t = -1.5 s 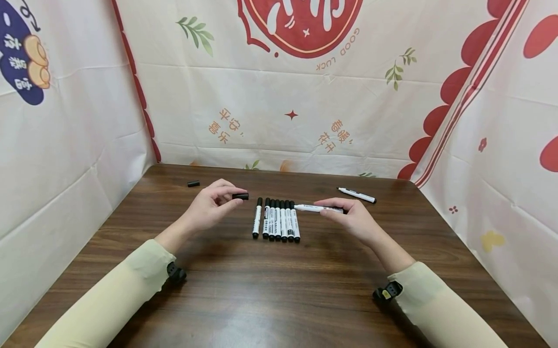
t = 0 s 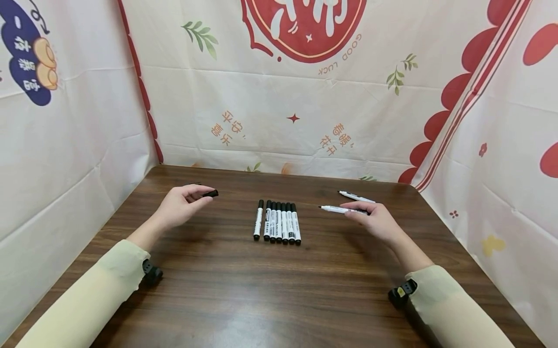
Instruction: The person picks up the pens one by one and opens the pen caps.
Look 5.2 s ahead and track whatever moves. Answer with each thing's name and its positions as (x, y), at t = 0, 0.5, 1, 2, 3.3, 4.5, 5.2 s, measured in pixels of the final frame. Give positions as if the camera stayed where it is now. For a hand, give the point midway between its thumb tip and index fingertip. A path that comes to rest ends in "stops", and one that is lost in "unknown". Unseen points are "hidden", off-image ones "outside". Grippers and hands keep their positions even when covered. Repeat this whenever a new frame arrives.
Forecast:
white marker pen: (343, 211) (351, 219) (351, 221) (353, 218) (356, 202) stops
black pen cap: (211, 193) (204, 194) (198, 197) (192, 197) (193, 191) stops
left hand: (222, 196) (214, 196) (207, 199) (197, 198) (198, 190) stops
right hand: (352, 210) (358, 218) (361, 222) (366, 221) (371, 204) stops

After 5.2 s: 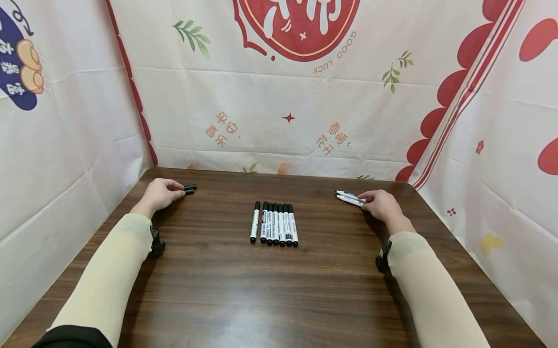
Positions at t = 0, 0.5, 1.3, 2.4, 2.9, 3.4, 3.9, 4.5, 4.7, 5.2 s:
white marker pen: (292, 226) (292, 226) (292, 226) (292, 226) (293, 225) (298, 226) (305, 227) (314, 218) (317, 214) (310, 216)
black pen cap: (289, 208) (289, 208) (289, 208) (289, 208) (290, 208) (298, 209) (302, 209) (301, 211) (301, 208) (292, 212)
left hand: (193, 191) (198, 190) (232, 199) (264, 224) (263, 225) (263, 224) (264, 224) (265, 223) (265, 223) (270, 222)
right hand: (369, 202) (362, 197) (331, 208) (306, 216) (298, 220) (304, 221) (308, 224) (320, 219) (322, 213) (314, 216)

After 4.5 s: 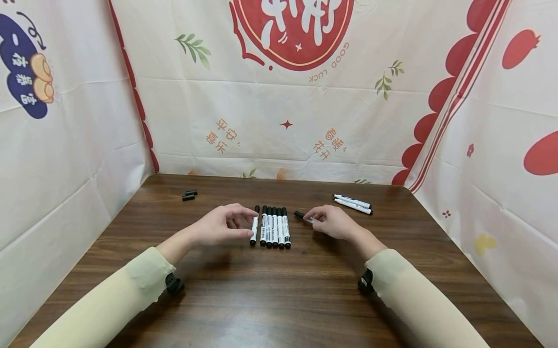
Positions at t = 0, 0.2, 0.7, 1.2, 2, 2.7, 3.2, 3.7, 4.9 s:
white marker pen: (312, 221) (315, 217) (308, 219) (295, 223) (286, 225) (288, 220) (290, 220) (300, 215) (311, 216)
black pen cap: (299, 215) (299, 211) (290, 215) (277, 220) (268, 225) (264, 220) (265, 218) (258, 216) (248, 212)
left hand: (264, 225) (264, 225) (268, 223) (272, 225) (282, 227) (281, 222) (281, 220) (276, 219) (260, 213)
right hand: (318, 221) (319, 215) (311, 218) (301, 223) (292, 227) (296, 220) (295, 220) (304, 217) (315, 217)

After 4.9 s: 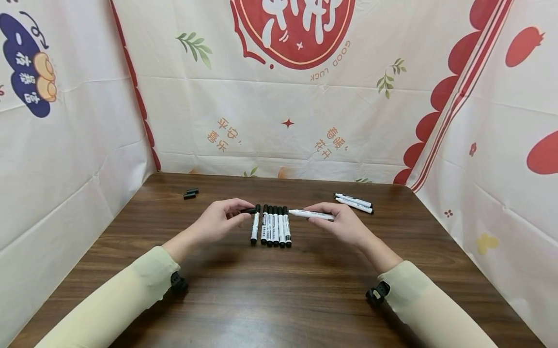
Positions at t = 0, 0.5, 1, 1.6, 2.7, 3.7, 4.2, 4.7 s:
white marker pen: (311, 215) (322, 210) (333, 208) (341, 218) (349, 212) (352, 208) stops
black pen cap: (248, 211) (223, 202) (200, 198) (184, 207) (186, 201) stops
left hand: (261, 212) (235, 203) (210, 198) (192, 207) (191, 201) stops
right hand: (316, 216) (328, 211) (340, 208) (352, 219) (364, 213) (367, 210) stops

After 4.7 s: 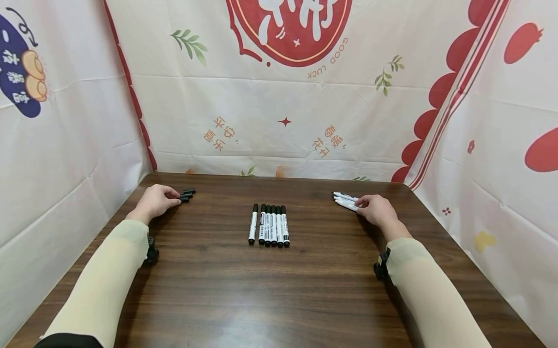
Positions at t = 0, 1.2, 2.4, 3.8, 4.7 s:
white marker pen: (285, 226) (285, 226) (285, 226) (288, 226) (304, 224)
left hand: (189, 199) (191, 195) (242, 214) (258, 222) (259, 224)
right hand: (365, 208) (353, 204) (315, 216) (296, 227) (312, 229)

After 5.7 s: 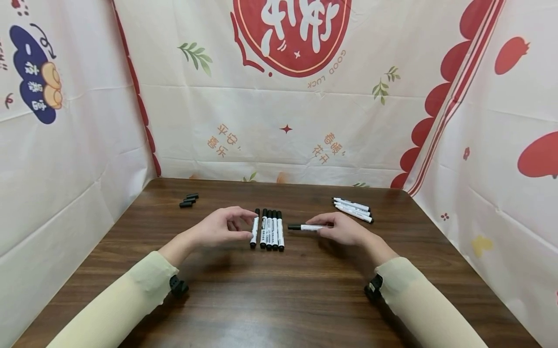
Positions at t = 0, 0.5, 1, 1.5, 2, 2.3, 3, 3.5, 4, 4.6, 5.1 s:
white marker pen: (311, 227) (296, 228) (287, 228) (287, 226) (287, 226) (287, 225) (287, 224) (287, 224) (293, 222) (300, 222) (309, 218)
black pen cap: (295, 227) (278, 229) (268, 229) (267, 225) (268, 227) (267, 225) (266, 223) (267, 224) (260, 219) (256, 218) (241, 212)
left hand: (263, 227) (269, 229) (280, 230) (283, 226) (283, 228) (283, 227) (281, 224) (282, 226) (277, 222) (272, 219) (255, 212)
right hand: (321, 228) (305, 228) (296, 228) (294, 226) (292, 227) (293, 227) (292, 225) (291, 224) (298, 220) (302, 221) (312, 217)

